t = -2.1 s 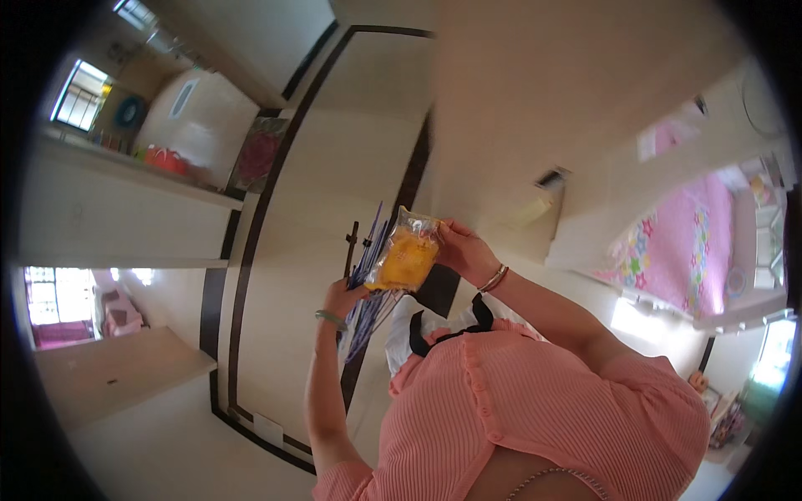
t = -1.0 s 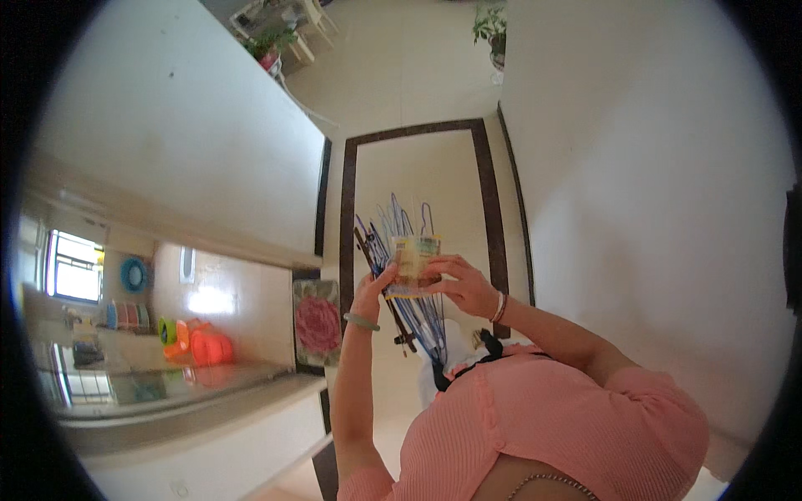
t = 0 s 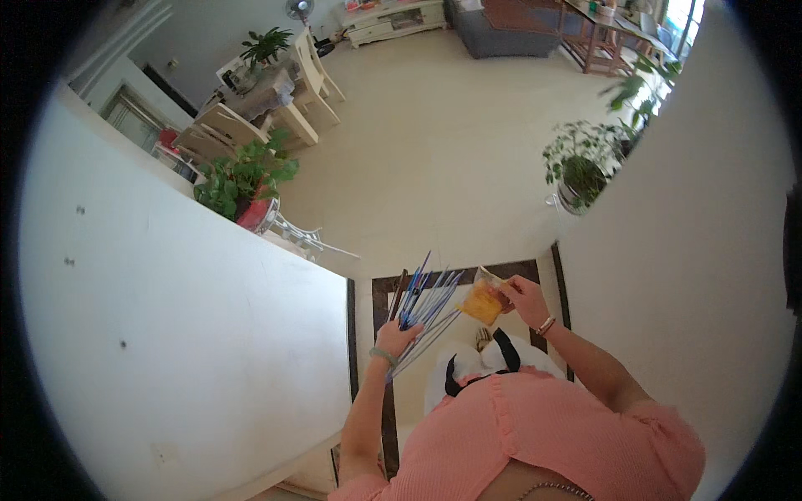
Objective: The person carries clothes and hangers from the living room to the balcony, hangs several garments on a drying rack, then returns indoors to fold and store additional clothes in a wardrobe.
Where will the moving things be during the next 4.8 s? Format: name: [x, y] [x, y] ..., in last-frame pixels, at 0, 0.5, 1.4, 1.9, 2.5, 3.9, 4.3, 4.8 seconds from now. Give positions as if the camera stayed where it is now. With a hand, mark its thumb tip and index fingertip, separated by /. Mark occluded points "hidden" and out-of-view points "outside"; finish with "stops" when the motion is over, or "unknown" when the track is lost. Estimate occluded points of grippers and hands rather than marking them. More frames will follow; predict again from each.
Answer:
yellow snack packet: [485, 299] [439, 166] [487, 57] [535, 38] [568, 26] [581, 4] stops
bunch of clothes hangers: [416, 313] [395, 209] [454, 75] [507, 39] [537, 25] [581, 24] [641, 39] [670, 38]
left hand: [421, 329]/[409, 337] [397, 205]/[392, 218] [454, 73]/[449, 79] [504, 41]/[496, 44] [540, 27]/[533, 28] [593, 26]/[589, 30] [635, 35]/[633, 37] [673, 39]/[673, 42]
right hand: [503, 288]/[501, 294] [458, 152]/[455, 159] [495, 56]/[493, 62] [537, 36]/[537, 41] [568, 23]/[568, 27] [598, 18]/[597, 19] [639, 26]/[638, 26] [673, 41]/[674, 43]

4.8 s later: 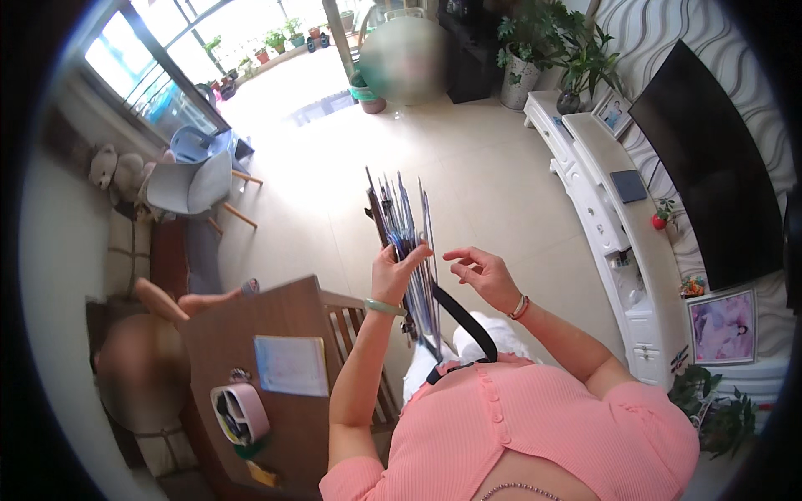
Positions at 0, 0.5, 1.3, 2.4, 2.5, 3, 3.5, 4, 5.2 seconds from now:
bunch of clothes hangers: [407, 257] [352, 114] [290, 49] [237, 42] [235, 40] [225, 41] [210, 47] [202, 50] [188, 68]
left hand: [423, 247]/[423, 244] [358, 100]/[359, 100] [289, 37]/[292, 40] [232, 33]/[235, 33] [231, 32]/[234, 32] [215, 35]/[223, 34] [211, 42]/[212, 43] [199, 48]/[202, 48] [185, 68]/[187, 68]
right hand: [455, 267]/[449, 256] [355, 130]/[357, 111] [295, 56]/[297, 50] [244, 43]/[241, 42] [241, 41]/[240, 40] [231, 42]/[229, 42] [214, 44]/[214, 45] [201, 49]/[202, 50] [186, 67]/[187, 68]

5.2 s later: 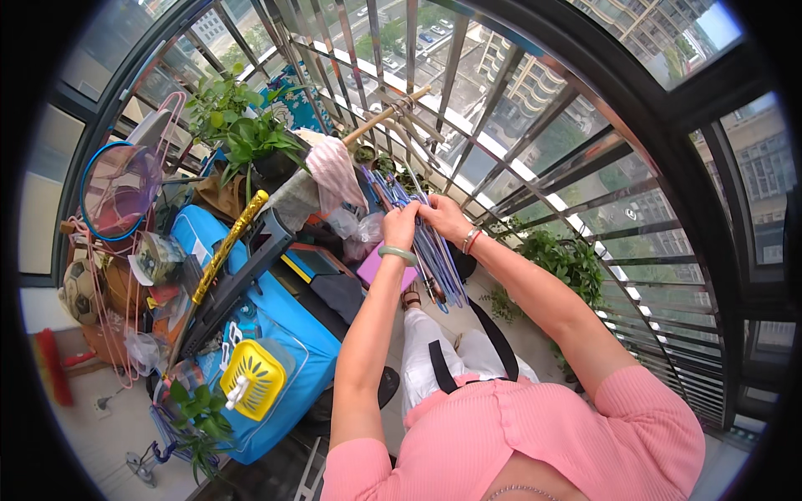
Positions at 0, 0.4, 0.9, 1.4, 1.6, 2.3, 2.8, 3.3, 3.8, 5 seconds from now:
bunch of clothes hangers: [416, 229] [385, 179] [369, 145] [363, 136] [360, 132] [353, 116] [356, 115] [347, 104] [358, 106] [363, 94]
left hand: [413, 202]/[416, 211] [393, 166]/[396, 176] [388, 148]/[393, 155] [384, 148]/[389, 152] [381, 144]/[387, 150] [379, 142]/[383, 141] [380, 137]/[385, 138] [383, 130]/[378, 142] [377, 134]/[378, 137] [382, 137]/[376, 126]
right hand: [414, 207]/[416, 214] [394, 168]/[397, 177] [388, 153]/[388, 159] [383, 147]/[386, 156] [382, 147]/[388, 155] [376, 136]/[376, 141] [376, 136]/[387, 134] [384, 129]/[390, 126] [394, 123]/[390, 115] [385, 130]/[392, 130]

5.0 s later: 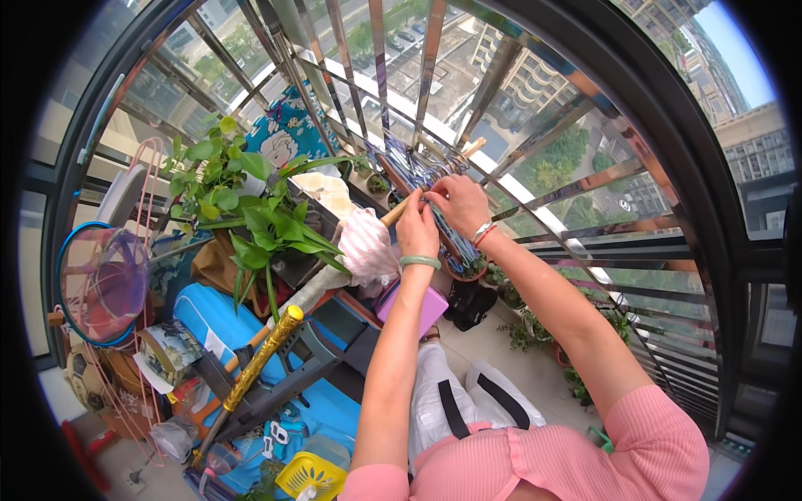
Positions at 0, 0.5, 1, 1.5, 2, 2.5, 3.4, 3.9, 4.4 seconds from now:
left hand: [425, 204]/[416, 187] [416, 209]/[410, 192] [408, 217]/[400, 196] [420, 222]/[401, 198] [427, 233]/[418, 222] [428, 208]/[414, 201] [411, 216]/[404, 216] [428, 200]/[425, 195] [398, 254]/[399, 246]
right hand: [431, 197]/[437, 195] [425, 189]/[433, 189] [424, 209]/[431, 206] [437, 209]/[445, 207] [444, 234]/[452, 230] [470, 252]/[476, 247] [481, 243]/[485, 240] [523, 239]/[525, 239] [480, 250]/[487, 251]

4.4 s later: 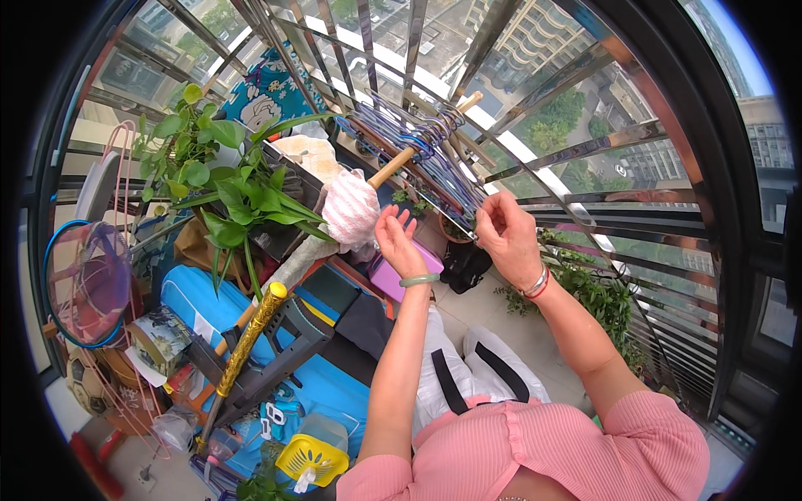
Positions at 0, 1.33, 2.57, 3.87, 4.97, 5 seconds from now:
left hand: [389, 218]/[390, 209] [422, 189]/[413, 171] unknown
right hand: [478, 213]/[486, 214] [440, 173]/[436, 161] unknown

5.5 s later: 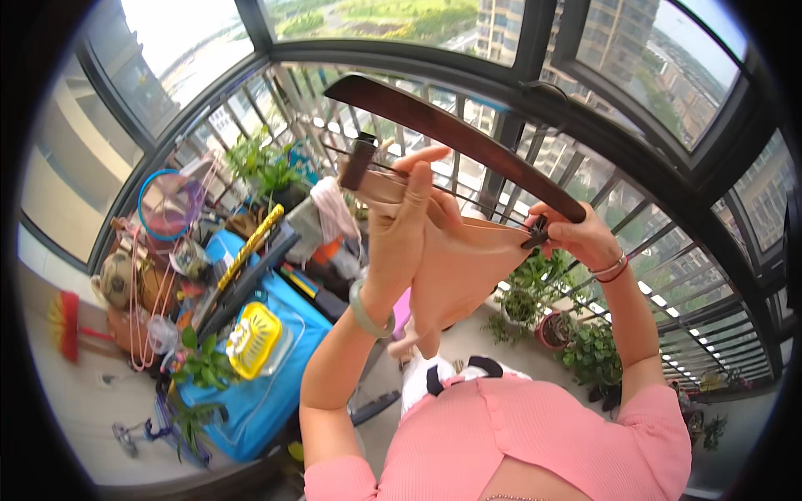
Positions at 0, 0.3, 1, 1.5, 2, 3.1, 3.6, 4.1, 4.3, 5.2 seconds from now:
beige underwear: [454, 263] [457, 315] [412, 348] [426, 335] [427, 339] [387, 248] [367, 242] [367, 225] stops
dark wooden clip hanger: [457, 135] [467, 241] [484, 294] [486, 314] [484, 296] [375, 256] [373, 207] [362, 190] stops
left hand: [422, 167]/[441, 152] [420, 245]/[440, 234] [441, 312]/[434, 308] [461, 348]/[455, 334] [409, 331]/[408, 328] [375, 228]/[381, 256] [359, 226]/[365, 228] [359, 210]/[366, 211] [361, 206]/[365, 209] [371, 197]/[368, 203]
right hand: [550, 228]/[532, 208] [534, 297]/[524, 285] [518, 347]/[505, 332] [491, 343]/[476, 320] [472, 308]/[468, 294] [424, 259]/[423, 282] [396, 221]/[397, 214] [374, 206]/[374, 197] [373, 206]/[374, 198] [375, 199]/[371, 197]

